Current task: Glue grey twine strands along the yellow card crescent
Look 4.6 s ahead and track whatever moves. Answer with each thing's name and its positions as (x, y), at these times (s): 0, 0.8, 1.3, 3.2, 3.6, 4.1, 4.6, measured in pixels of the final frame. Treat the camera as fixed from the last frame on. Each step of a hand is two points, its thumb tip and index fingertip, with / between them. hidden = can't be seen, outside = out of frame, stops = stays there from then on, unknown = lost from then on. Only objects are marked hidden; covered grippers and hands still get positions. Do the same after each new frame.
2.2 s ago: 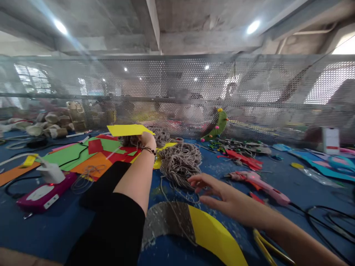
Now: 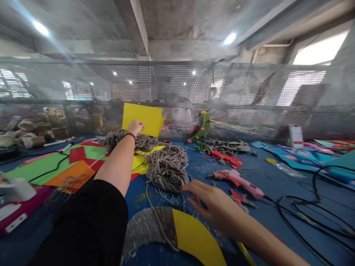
grey twine bundle: (165, 163) (167, 165) (160, 153) (143, 147) stops
twine-covered yellow card crescent: (176, 228) (176, 228) (176, 228) (173, 226) (166, 228) stops
pink hot glue gun: (237, 181) (237, 181) (237, 181) (232, 180) (219, 154) (186, 195) (182, 200)
right hand: (191, 198)/(182, 194) (210, 174)/(203, 175) (207, 176)/(201, 177) (237, 187)/(238, 183) (230, 162)/(229, 163) (193, 206)/(193, 189) (194, 208)/(190, 192)

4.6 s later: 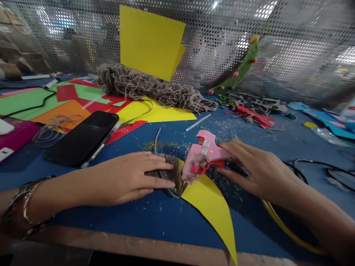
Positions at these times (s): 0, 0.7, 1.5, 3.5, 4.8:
twine-covered yellow card crescent: (182, 180) (180, 179) (180, 178) (175, 184) (172, 190)
pink hot glue gun: (206, 155) (206, 153) (211, 145) (265, 136) (268, 143)
left hand: (150, 187)/(174, 187) (151, 187)/(174, 187) (150, 187)/(175, 187) (139, 174)/(161, 148) (137, 174)/(157, 160)
right hand: (219, 165)/(216, 148) (220, 162)/(218, 147) (222, 155)/(221, 139) (250, 136)/(249, 134) (259, 102)/(259, 107)

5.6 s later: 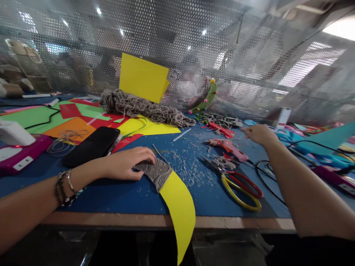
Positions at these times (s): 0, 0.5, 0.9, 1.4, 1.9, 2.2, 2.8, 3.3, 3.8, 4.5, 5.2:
left hand: (140, 172)/(153, 166) (141, 171)/(152, 167) (145, 168)/(153, 171) (145, 168)/(155, 172) (148, 179)/(158, 181) (147, 185)/(158, 190) (145, 186)/(158, 190) (146, 186)/(159, 189) (144, 187)/(158, 191) (144, 191)/(162, 186) (147, 201)/(165, 182)
right hand: (240, 132)/(242, 132) (179, 144)/(176, 144) (161, 172)/(159, 174) (161, 168)/(162, 173) (168, 173)/(168, 175) (170, 174)/(171, 176) (174, 171)/(178, 174) (175, 169)/(182, 171) stops

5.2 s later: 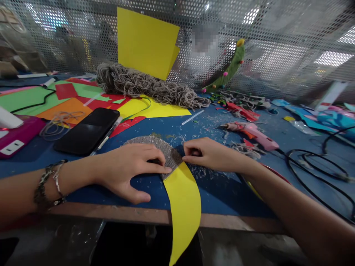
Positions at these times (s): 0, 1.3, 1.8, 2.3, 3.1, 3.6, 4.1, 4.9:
twine-covered yellow card crescent: (174, 171) (207, 151) (189, 159) (179, 159) (177, 163) stops
pink hot glue gun: (252, 134) (252, 134) (252, 134) (252, 134) (252, 134) (252, 134) (245, 128) (231, 114)
left hand: (149, 195)/(171, 174) (190, 130)/(189, 134) (165, 145)/(165, 145) (161, 154)/(161, 155) (182, 156)/(178, 167) (179, 151)/(176, 164) (176, 137)/(176, 155) (173, 138)/(172, 154)
right hand: (182, 158)/(194, 159) (215, 140)/(216, 142) (205, 142)/(211, 145) (194, 142)/(201, 146) (179, 142)/(185, 144) (220, 111)/(222, 118) unknown

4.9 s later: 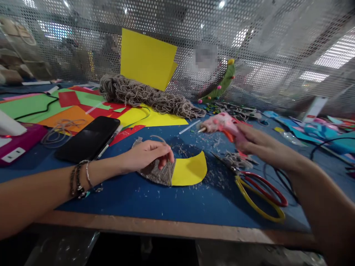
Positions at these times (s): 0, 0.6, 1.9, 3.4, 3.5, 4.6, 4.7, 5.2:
pink hot glue gun: (225, 126) (198, 152) (195, 154) (200, 144) (201, 143) (239, 143) stops
left hand: (171, 148)/(170, 164) (173, 158)/(156, 170) (173, 158)/(161, 174) (173, 157)/(162, 173) (173, 157)/(162, 173) (172, 151)/(177, 165) (172, 150)/(178, 164) (171, 151)/(175, 158)
right hand: (232, 143)/(234, 141) (205, 167)/(200, 147) (204, 163)/(200, 154) (208, 154)/(208, 145) (208, 153)/(208, 143) (244, 135)/(249, 134) (236, 137)/(236, 134) (179, 169)/(182, 175)

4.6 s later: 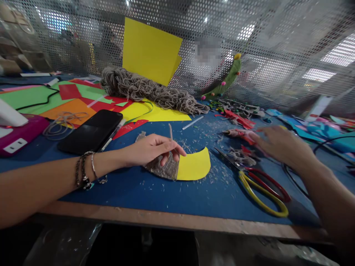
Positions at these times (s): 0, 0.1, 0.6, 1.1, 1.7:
left hand: (177, 145)/(182, 159) (177, 144)/(183, 158) (177, 145)/(180, 152) (161, 179)/(166, 177) (166, 199)/(173, 182)
right hand: (249, 131)/(253, 131) (242, 132)/(241, 129) (185, 163)/(187, 169) (183, 163)/(187, 166) (185, 156)/(185, 160)

